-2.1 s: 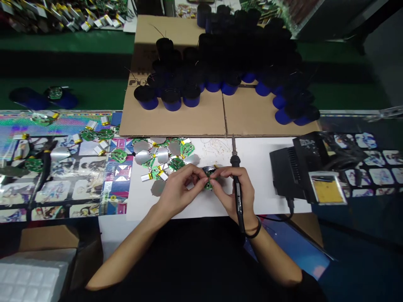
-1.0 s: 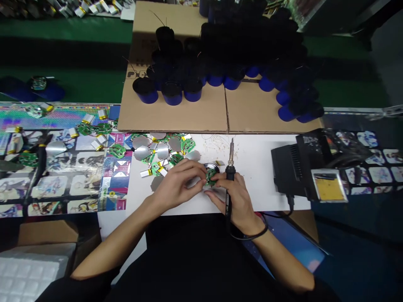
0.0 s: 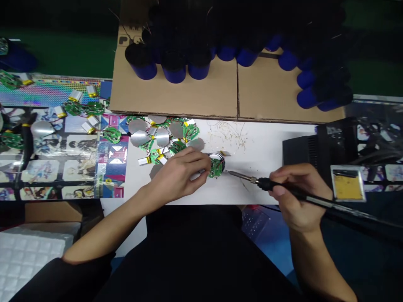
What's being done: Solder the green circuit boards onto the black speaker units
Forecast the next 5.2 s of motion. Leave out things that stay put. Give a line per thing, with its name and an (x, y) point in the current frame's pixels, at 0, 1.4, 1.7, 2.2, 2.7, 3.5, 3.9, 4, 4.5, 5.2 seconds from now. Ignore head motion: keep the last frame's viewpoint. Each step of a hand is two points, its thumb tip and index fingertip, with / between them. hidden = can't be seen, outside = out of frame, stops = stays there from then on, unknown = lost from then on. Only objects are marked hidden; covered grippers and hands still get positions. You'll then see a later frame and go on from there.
black soldering iron: (282, 188) (271, 187) (270, 187) (278, 187) (252, 194) (273, 195) (270, 230) (266, 230) (264, 232) (273, 235)
right hand: (270, 182)/(273, 178) (247, 183)/(249, 179) (248, 183)/(249, 179) (258, 182)/(261, 179) (231, 187)/(232, 176) (259, 187)/(253, 170) (244, 209)/(250, 204) (242, 208)/(247, 203) (238, 207)/(240, 202) (252, 214)/(254, 209)

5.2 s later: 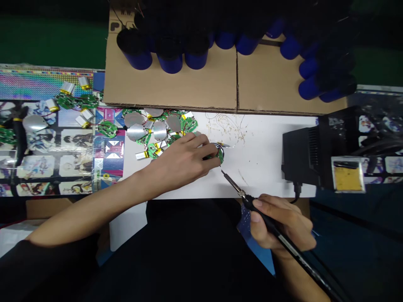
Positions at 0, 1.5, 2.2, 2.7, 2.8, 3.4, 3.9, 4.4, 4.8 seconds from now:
black soldering iron: (272, 226) (274, 177) (217, 151) (279, 161) (278, 162) (249, 174) (239, 172) (242, 163) (239, 158)
black and blue speaker unit: (215, 154) outside outside stops
black and blue speaker unit: (135, 49) (135, 49) (133, 48) (196, 161) (208, 164) (205, 153) (208, 154) stops
green circuit board with battery: (219, 155) outside hidden hidden hidden hidden hidden hidden hidden
green circuit board with battery: (175, 140) (175, 140) (175, 140) (245, 152) (245, 151) (219, 164) (210, 157) stops
left hand: (211, 161)/(211, 162) (40, 8)/outside (141, 65)/(125, 53) (192, 170)/(187, 160) (204, 174)/(202, 166) (207, 161)/(199, 145) (198, 158)/(199, 157) (206, 155)/(209, 153) (208, 159)/(204, 155)
right hand: (251, 206)/(253, 201) (258, 167)/(269, 159) (206, 145)/(202, 141) (250, 150)/(260, 149) (247, 153)/(260, 151) (220, 176)/(234, 166) (216, 169)/(219, 163) (216, 165)/(223, 161) (219, 157)/(219, 153)

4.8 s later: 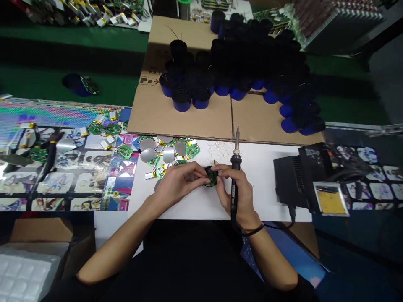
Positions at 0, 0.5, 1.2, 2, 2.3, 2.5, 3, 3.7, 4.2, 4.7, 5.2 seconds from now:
black soldering iron: (235, 180) (234, 183) (230, 186) (269, 191) (227, 187) (231, 193) (264, 190) (257, 200) (255, 200) (264, 201) (240, 200)
left hand: (209, 181)/(206, 176) (209, 181)/(208, 180) (204, 177)/(204, 180) (203, 176)/(205, 181) (202, 177)/(203, 181) (203, 179)/(203, 183) stops
right hand: (218, 179)/(218, 176) (214, 181)/(219, 178) (213, 182)/(216, 180) (260, 193)/(256, 177) (209, 190)/(212, 179) (210, 191)/(211, 182) (255, 188)/(254, 170) (240, 196)/(242, 193) (238, 197)/(239, 194) (249, 196)/(251, 194) (221, 196)/(223, 187)

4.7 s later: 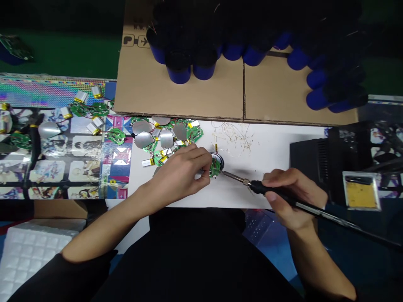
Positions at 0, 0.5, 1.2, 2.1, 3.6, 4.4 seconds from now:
black soldering iron: (282, 196) (250, 192) (244, 181) (272, 225) (286, 230) (270, 189)
black and blue speaker unit: (215, 163) (218, 164) (217, 164) (220, 165) (225, 166) (224, 167)
green circuit board with battery: (215, 168) (222, 174) (224, 174) (228, 176) (239, 176) (238, 168)
left hand: (204, 170)/(205, 174) (205, 170)/(206, 174) (210, 173)/(214, 172) (211, 168)/(210, 171) (211, 168)/(210, 172) (202, 174)/(196, 168)
right hand: (262, 189)/(265, 187) (227, 186)/(231, 178) (221, 176)/(223, 168) (248, 209)/(258, 204) (262, 208)/(269, 207) (256, 176)/(262, 172)

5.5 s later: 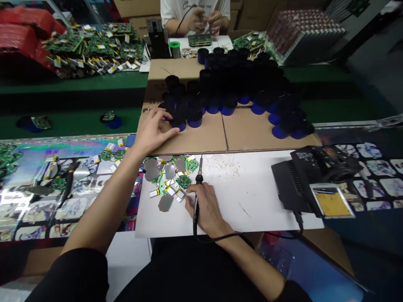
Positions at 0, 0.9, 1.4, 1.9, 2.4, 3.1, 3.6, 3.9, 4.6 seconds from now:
black soldering iron: (196, 200) (272, 186) (268, 187) (252, 194) (235, 207) (231, 203) (238, 195) (235, 198) (264, 204)
black and blue speaker unit: (178, 122) (210, 187) (213, 187) (212, 188) (213, 190) (210, 188) stops
green circuit board with battery: (183, 180) (229, 179) (221, 178) (227, 185) (214, 194) (211, 190) stops
left hand: (181, 129)/(172, 120) (206, 195)/(203, 193) (219, 179)/(220, 173) (199, 178)/(199, 173) (210, 187)/(208, 187) (209, 188)/(207, 186) (210, 189)/(209, 192) (208, 190)/(208, 192) (204, 191)/(207, 197)
right hand: (189, 197)/(186, 193) (245, 178)/(262, 172) (239, 180)/(256, 169) (226, 196)/(235, 181) (215, 203)/(216, 191) (214, 199)/(212, 191) (216, 194)/(222, 186) (214, 193)/(218, 187) (247, 197)/(248, 193)

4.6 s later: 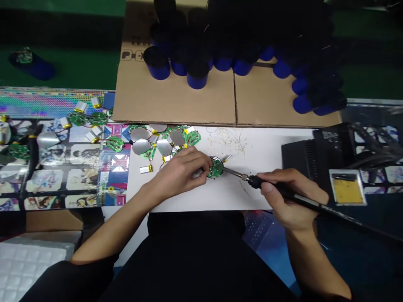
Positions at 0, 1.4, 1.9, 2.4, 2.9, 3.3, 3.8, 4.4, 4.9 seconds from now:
black soldering iron: (280, 190) (276, 185) (242, 176) (279, 203) (261, 234) (264, 237) (251, 192) (243, 182) (250, 188)
left hand: (204, 170)/(208, 176) (206, 169)/(208, 175) (211, 170)/(213, 169) (212, 168)/(209, 169) (209, 167)/(209, 173) (209, 168)/(211, 173) (217, 168)/(216, 172) (217, 171)/(218, 171) (214, 170)/(213, 172)
right hand: (258, 181)/(260, 177) (274, 191)/(276, 167) (218, 177)/(222, 165) (268, 199)/(283, 175) (239, 215)/(243, 207) (241, 219)/(247, 210) (230, 179)/(233, 178) (221, 174)/(228, 171) (231, 181)/(233, 177)

